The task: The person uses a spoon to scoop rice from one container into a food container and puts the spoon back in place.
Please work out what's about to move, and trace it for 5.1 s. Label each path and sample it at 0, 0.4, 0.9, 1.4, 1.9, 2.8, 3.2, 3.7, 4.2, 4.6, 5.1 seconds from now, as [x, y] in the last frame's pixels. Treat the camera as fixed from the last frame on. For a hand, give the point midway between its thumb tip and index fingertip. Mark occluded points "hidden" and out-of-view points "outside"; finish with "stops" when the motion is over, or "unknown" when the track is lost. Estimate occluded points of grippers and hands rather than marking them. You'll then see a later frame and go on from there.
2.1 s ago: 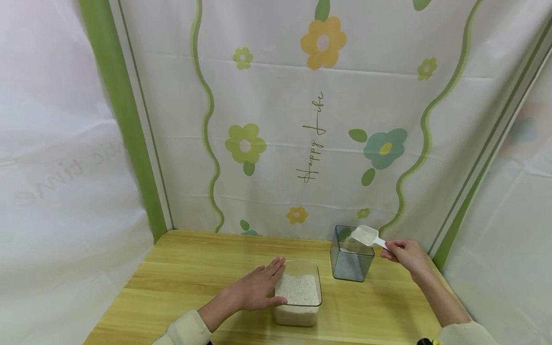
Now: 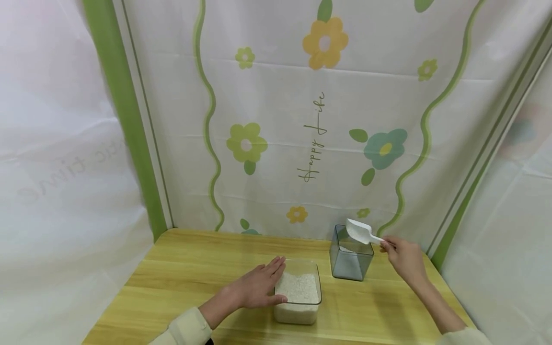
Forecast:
white plastic scoop: [362, 233] [343, 246] [315, 270] [302, 276] [299, 275] [305, 281] [305, 281] [305, 282] [300, 284] [304, 284] [307, 280]
right hand: [383, 244] [366, 254] [332, 274] [317, 276] [307, 278] [315, 275] [314, 274] [316, 278] [319, 282] [325, 286] [329, 287]

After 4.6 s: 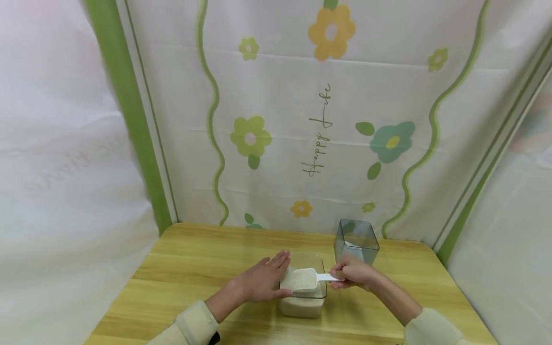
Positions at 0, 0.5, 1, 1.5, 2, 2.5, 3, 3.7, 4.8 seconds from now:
white plastic scoop: [309, 279] [312, 275] [320, 269] [328, 264] [341, 258] [362, 244] [375, 233] [383, 230] [381, 230]
right hand: [330, 281] [334, 282] [343, 277] [352, 274] [365, 269] [388, 257] [399, 248] [409, 243] [406, 238]

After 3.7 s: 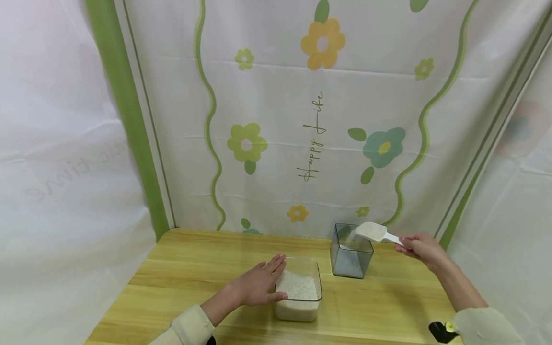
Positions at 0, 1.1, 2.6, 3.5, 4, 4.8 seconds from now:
white plastic scoop: [376, 233] [375, 233] [364, 235] [361, 229] [327, 258] [299, 271]
right hand: [402, 245] [399, 240] [383, 243] [384, 238] [349, 260] [312, 271]

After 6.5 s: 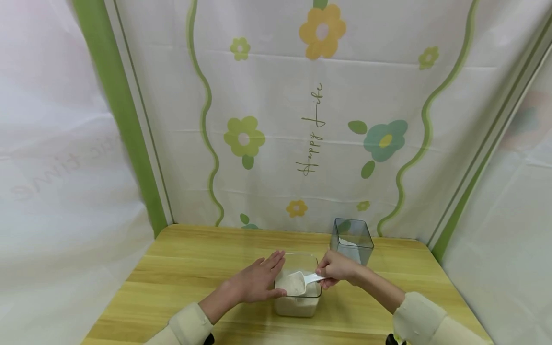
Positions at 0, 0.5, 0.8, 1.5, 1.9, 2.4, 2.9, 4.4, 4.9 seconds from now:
white plastic scoop: [299, 282] [303, 281] [307, 276] [315, 266] [327, 255] [351, 240] [366, 231] stops
right hand: [317, 281] [326, 284] [328, 283] [338, 276] [350, 267] [373, 255] [391, 246] [385, 240] [382, 241]

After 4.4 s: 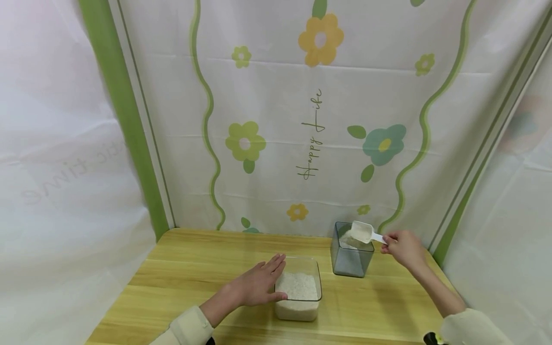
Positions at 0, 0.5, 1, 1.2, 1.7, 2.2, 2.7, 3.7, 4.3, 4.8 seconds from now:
white plastic scoop: [366, 233] [364, 232] [362, 230] [361, 230] [323, 261] [305, 280] [301, 280] [290, 271] [300, 282] [300, 282]
right hand: [385, 243] [381, 244] [380, 245] [379, 244] [346, 265] [321, 274] [314, 271] [297, 267] [312, 276] [318, 282]

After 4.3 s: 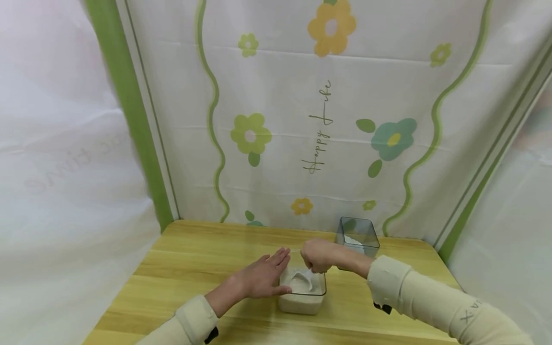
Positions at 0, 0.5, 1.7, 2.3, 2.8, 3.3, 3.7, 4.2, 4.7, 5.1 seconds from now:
white plastic scoop: [304, 278] [305, 278] [321, 263] [345, 253] [368, 241] [379, 234] [379, 233] [377, 231] stops
right hand: [317, 272] [323, 278] [343, 277] [366, 272] [387, 261] [396, 252] [396, 249] stops

